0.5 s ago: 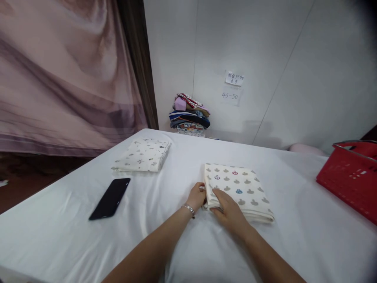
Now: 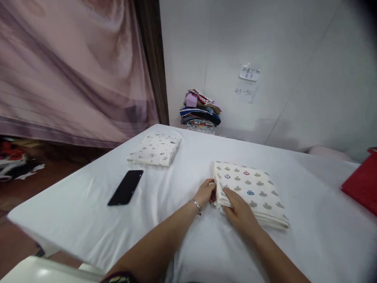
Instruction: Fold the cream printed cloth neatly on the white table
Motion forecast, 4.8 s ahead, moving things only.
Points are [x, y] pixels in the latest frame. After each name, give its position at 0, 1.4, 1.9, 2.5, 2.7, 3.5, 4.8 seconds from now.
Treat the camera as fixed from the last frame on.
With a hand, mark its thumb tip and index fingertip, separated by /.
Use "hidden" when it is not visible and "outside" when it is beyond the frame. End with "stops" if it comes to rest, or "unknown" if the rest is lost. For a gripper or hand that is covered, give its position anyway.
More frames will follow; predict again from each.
cream printed cloth: [248, 191] [249, 191] [248, 191] [240, 188] [241, 189] [241, 188] [245, 188]
right hand: [226, 207]/[222, 190] [223, 209]/[219, 195] [223, 209]/[217, 196] [251, 192]/[249, 183] [252, 190]/[249, 182] [251, 180]/[253, 173] [223, 186]/[220, 173]

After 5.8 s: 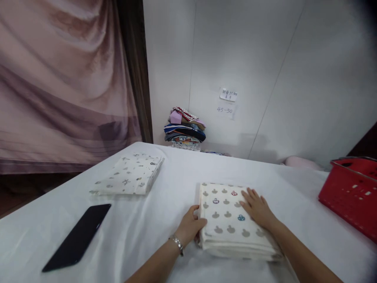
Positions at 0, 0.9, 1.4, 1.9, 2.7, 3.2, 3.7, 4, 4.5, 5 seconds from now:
cream printed cloth: [233, 215] [234, 216] [236, 215] [236, 216] [236, 217] [237, 217] [243, 216] [244, 220] [243, 220] [246, 222]
left hand: [204, 223]/[200, 210] [208, 220]/[202, 209] [209, 220]/[201, 211] [208, 225]/[200, 207] [202, 226]/[199, 214] [204, 228]/[201, 218] [213, 246]/[215, 236] [213, 246]/[215, 231] [208, 242]/[213, 233] [209, 236]/[212, 230]
right hand: [243, 200]/[241, 190] [260, 216]/[262, 206] [264, 219]/[265, 207] [266, 218]/[267, 205] [264, 219]/[264, 209] [265, 220]/[269, 210] [273, 217]/[276, 209] [236, 227]/[234, 208] [218, 254]/[216, 223] [228, 234]/[227, 219]

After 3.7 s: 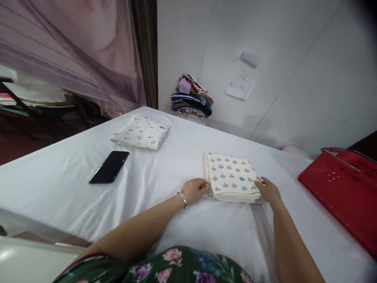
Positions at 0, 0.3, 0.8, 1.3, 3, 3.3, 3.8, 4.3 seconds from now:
left hand: [206, 189]/[208, 185] [206, 189]/[209, 181] [203, 187]/[207, 183] [204, 183]/[206, 181] [218, 177]/[217, 182] [212, 177]/[214, 179] [214, 179]/[218, 178] [215, 178]/[209, 174]
right hand: [255, 181]/[259, 177] [226, 179]/[227, 169] [209, 194]/[210, 176] [219, 183]/[220, 175] [228, 182]/[231, 175] [231, 181]/[232, 174] [225, 184]/[234, 172] [231, 181]/[238, 172]

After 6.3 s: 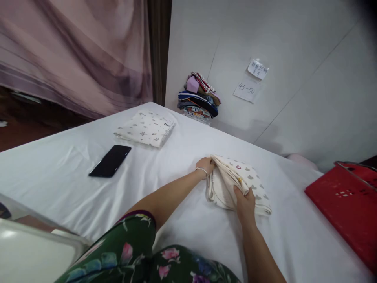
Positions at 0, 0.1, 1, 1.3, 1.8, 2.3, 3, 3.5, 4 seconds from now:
left hand: [215, 165]/[213, 163] [215, 164]/[214, 161] [210, 162]/[212, 161] [211, 162]/[212, 162] [212, 164]/[212, 163] [213, 181]/[212, 183] [213, 178]/[210, 174] [213, 179]/[211, 178] [213, 175]/[211, 175]
right hand: [236, 186]/[239, 180] [236, 186]/[239, 181] [234, 186]/[237, 180] [229, 189]/[234, 181] [230, 188]/[235, 180] [230, 187]/[233, 181] stops

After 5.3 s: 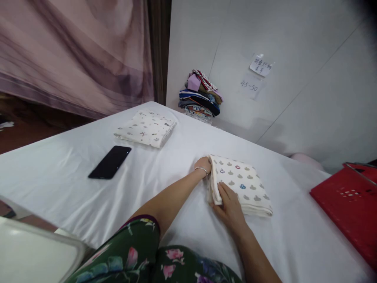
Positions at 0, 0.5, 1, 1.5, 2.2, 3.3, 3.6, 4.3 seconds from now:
cream printed cloth: [239, 184] [238, 184] [238, 183] [238, 183] [238, 183] [230, 183] [231, 184] [234, 185]
left hand: [210, 164]/[209, 163] [209, 160]/[208, 159] [208, 157]/[207, 159] [206, 159]/[206, 160] [218, 172]/[219, 164] [231, 201]/[234, 191] [231, 202]/[234, 190] [215, 174]/[215, 165]
right hand: [213, 203]/[217, 184] [212, 205]/[214, 186] [213, 204]/[215, 186] [211, 206]/[213, 186] [212, 206]/[211, 191] [236, 170]/[239, 163] [236, 170]/[239, 163] [252, 186]/[256, 179]

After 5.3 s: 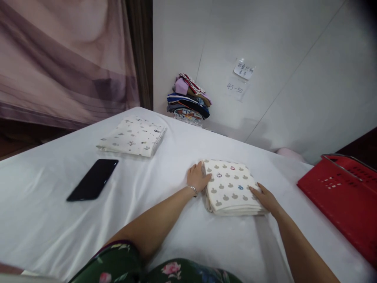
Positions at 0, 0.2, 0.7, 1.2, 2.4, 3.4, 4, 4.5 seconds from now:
cream printed cloth: [232, 186] [233, 186] [232, 186] [214, 170] stops
left hand: [210, 175]/[202, 163] [211, 169]/[201, 160] [209, 161]/[204, 150] [187, 155]/[179, 150] [195, 187]/[195, 187] [195, 189]/[195, 191] [202, 192]/[204, 179] [203, 188]/[204, 181]
right hand: [252, 187]/[258, 184] [251, 187]/[257, 183] [253, 184]/[256, 176] [233, 167]/[234, 164] [202, 191]/[198, 180] [203, 197]/[197, 183] [226, 178]/[223, 171] [237, 172]/[237, 168]

